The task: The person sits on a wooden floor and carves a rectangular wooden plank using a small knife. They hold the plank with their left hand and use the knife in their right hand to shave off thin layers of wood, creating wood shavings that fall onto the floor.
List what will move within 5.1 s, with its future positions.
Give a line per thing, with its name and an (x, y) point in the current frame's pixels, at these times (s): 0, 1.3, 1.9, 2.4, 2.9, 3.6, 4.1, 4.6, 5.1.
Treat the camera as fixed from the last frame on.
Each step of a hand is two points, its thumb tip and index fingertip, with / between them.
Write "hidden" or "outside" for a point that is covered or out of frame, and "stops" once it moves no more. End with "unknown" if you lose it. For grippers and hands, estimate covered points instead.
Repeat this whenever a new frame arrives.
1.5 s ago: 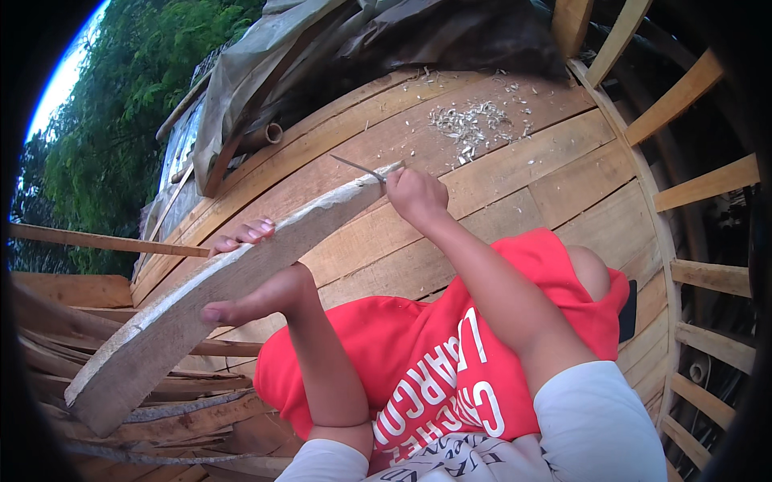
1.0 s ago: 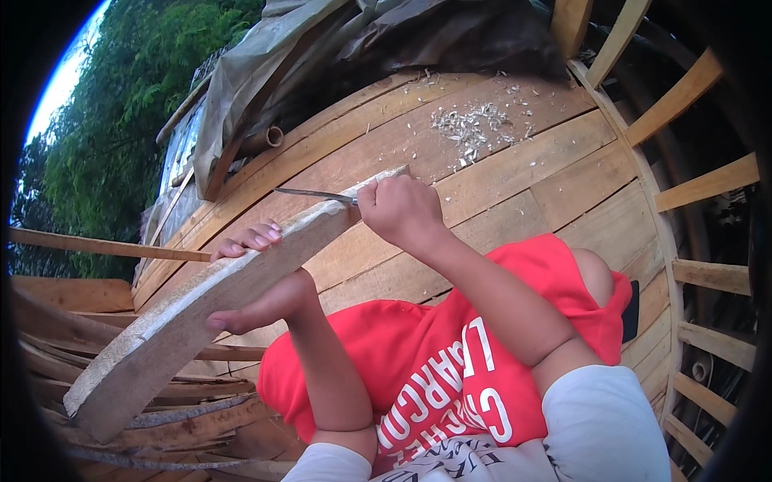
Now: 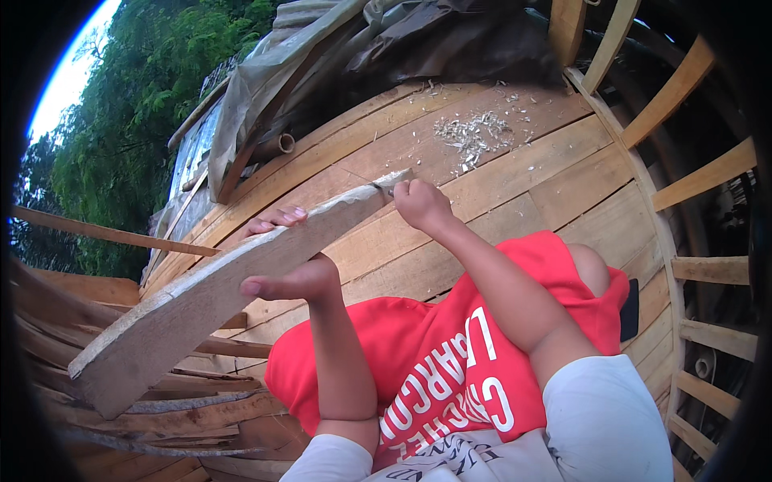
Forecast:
tapered wooden plank: (241, 275) (271, 296) (236, 276) (240, 157) (409, 21) (476, 25) (409, 17) (399, 37) (396, 50)
small knife with brown handle: (384, 188) (339, 224) (350, 185) (343, 146) (448, 80) (448, 112) (425, 115) (445, 169) (434, 167)
left hand: (239, 295)/(268, 222) (240, 317)/(211, 301) (290, 248)/(254, 209) (260, 135)/(243, 101) (450, 14)/outside outside outside outside outside
right hand: (402, 180)/(408, 199) (363, 207)/(370, 223) (384, 176)/(387, 194) (372, 139)/(374, 163) (466, 90)/(453, 137) (473, 112)/(453, 135) (453, 113)/(435, 141) (455, 157)/(448, 175) (451, 172)/(445, 189)

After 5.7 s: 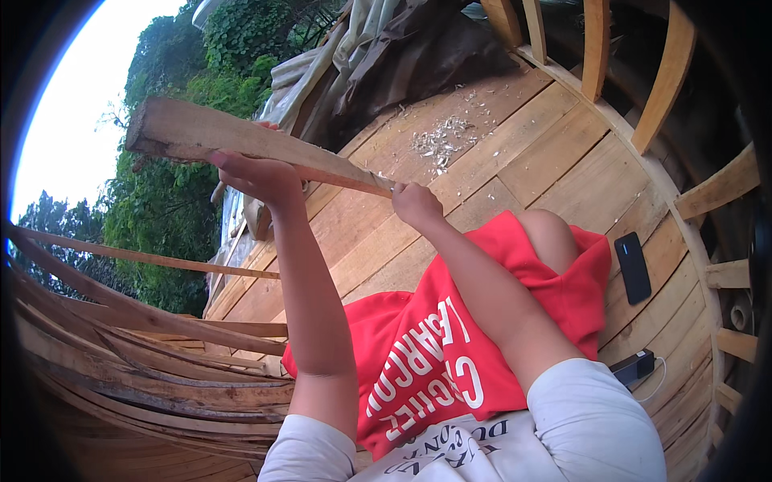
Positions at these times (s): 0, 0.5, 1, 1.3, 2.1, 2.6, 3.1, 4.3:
tapered wooden plank: (268, 147) (269, 153) (275, 162) (266, 165) (267, 253) (264, 284) stops
small knife with brown handle: (388, 183) (370, 176) (357, 167) (354, 167) (320, 212) (360, 223) (316, 250) (322, 249)
left hand: (206, 156)/(239, 116) (216, 168)/(253, 121) (241, 197)/(272, 133) (224, 194)/(261, 135) (211, 302)/(237, 232) (228, 342)/(233, 277) (208, 343)/(220, 296) (221, 353)/(226, 295)
right hand: (402, 176)/(409, 192) (386, 171)/(390, 185) (380, 160)/(385, 179) (373, 160)/(379, 181) (344, 193)/(357, 208) (367, 208)/(384, 226) (331, 230)/(353, 250) (337, 227)/(358, 246)

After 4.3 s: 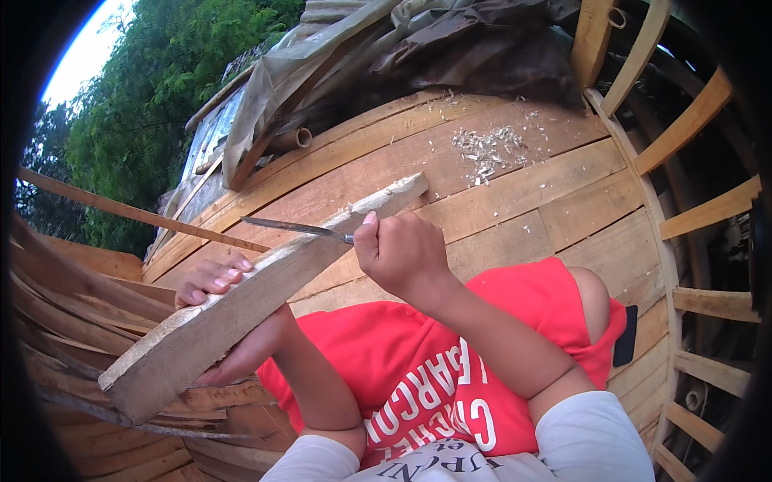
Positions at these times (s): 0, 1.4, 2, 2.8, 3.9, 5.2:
small knife with brown handle: (341, 237) (355, 217) (350, 221) (408, 179) (348, 220) (354, 231)
left hand: (191, 389)/(200, 294) (180, 388)/(193, 290) (188, 393)/(197, 295) (203, 403)/(208, 296) (188, 392)/(201, 293) (211, 404)/(217, 301)
right hand: (374, 216)/(388, 245) (381, 203)/(391, 232) (378, 211)/(389, 239) (431, 170)/(438, 199) (378, 208)/(390, 235) (391, 208)/(407, 232)

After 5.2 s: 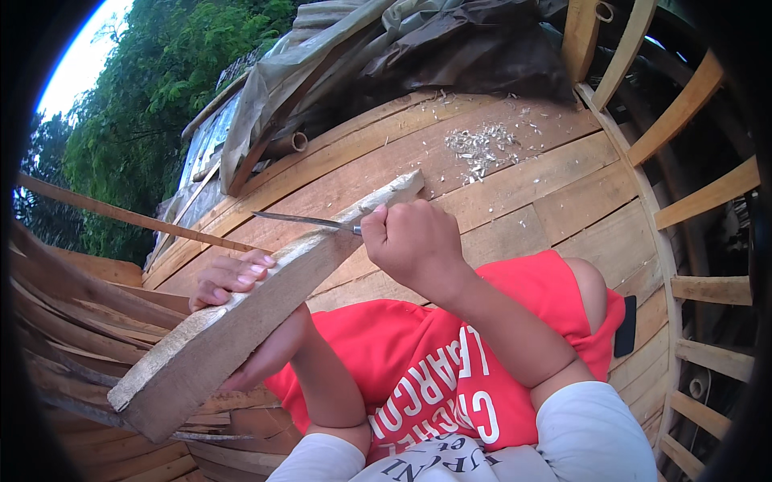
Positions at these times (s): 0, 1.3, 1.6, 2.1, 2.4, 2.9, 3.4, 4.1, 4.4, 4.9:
tapered wooden plank: (265, 295) (271, 275) (275, 275) (278, 290) (267, 287) (234, 220) (338, 65) (344, 66) (297, 88) (304, 76)
small knife with brown handle: (350, 229) (339, 227) (344, 214) (337, 242) (331, 234) (367, 171) (391, 58) (391, 54) (340, 27) (369, 89)
left hand: (215, 398)/(220, 297) (187, 373)/(205, 283) (200, 389)/(209, 287) (219, 401)/(223, 293) (217, 384)/(205, 284) (43, 292)/(77, 171) unknown
right hand: (385, 206)/(401, 229) (368, 214)/(380, 238) (372, 200)/(387, 227) (366, 214)/(380, 239) (357, 215)/(370, 238) (386, 163)/(395, 198) (414, 53)/(423, 107) (400, 54)/(403, 95) (359, 24)/(374, 84) (374, 86)/(391, 118)

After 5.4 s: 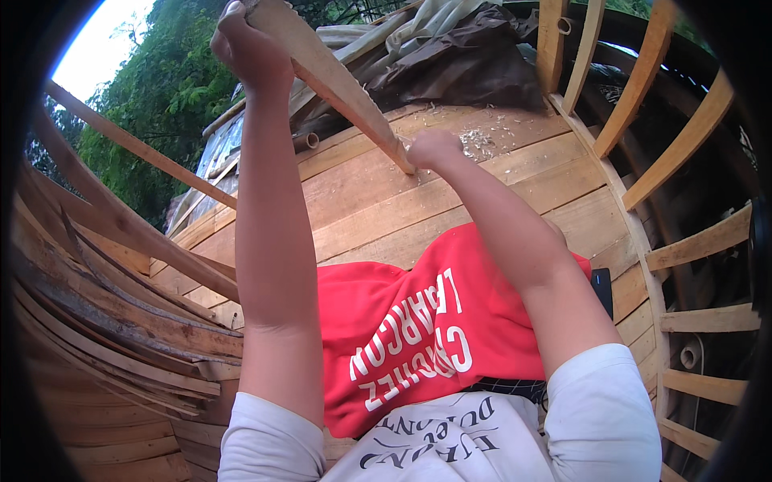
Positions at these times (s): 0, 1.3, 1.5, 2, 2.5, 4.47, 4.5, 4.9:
tapered wooden plank: (332, 78) (405, 161) (401, 153) (399, 174) (381, 185) (393, 184) stops
small knife with brown handle: (404, 145) (449, 143) (449, 136) (454, 144) (442, 154) (395, 190) stops
left hand: (236, 21)/(240, 3) (383, 208)/(381, 161) (337, 213)/(331, 134) (340, 182)/(372, 190) (361, 183)/(393, 200) (381, 189)/(399, 206) stops
right hand: (409, 155)/(424, 155) (429, 135)/(420, 142) (430, 127)/(422, 135) (428, 146)/(433, 153) (432, 157)/(438, 165) (439, 174)/(446, 169) (451, 168)/(459, 164) (547, 210)/(561, 211)

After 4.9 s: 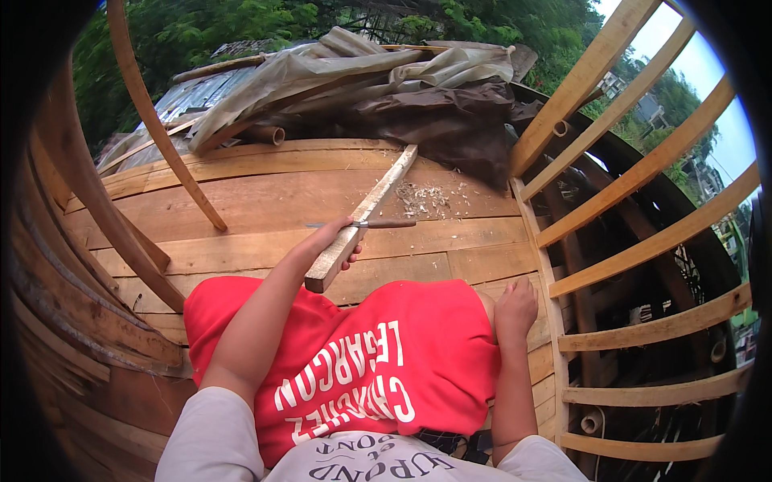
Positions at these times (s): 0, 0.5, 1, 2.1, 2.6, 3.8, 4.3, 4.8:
small knife with brown handle: (364, 224) (361, 229) (357, 225) (424, 217) (434, 261) (424, 251) stops
left hand: (351, 218)/(361, 238) (348, 219)/(356, 242) (345, 217)/(356, 238) (352, 207)/(365, 232) (337, 207)/(357, 228) (342, 213)/(355, 230) stops
right hand: (498, 286)/(509, 289) (504, 286)/(508, 297) (509, 260)/(521, 267) (422, 244)/(426, 250) (438, 269)/(444, 270) (409, 268)/(420, 288) (389, 255)/(374, 272) (357, 285)/(364, 268)

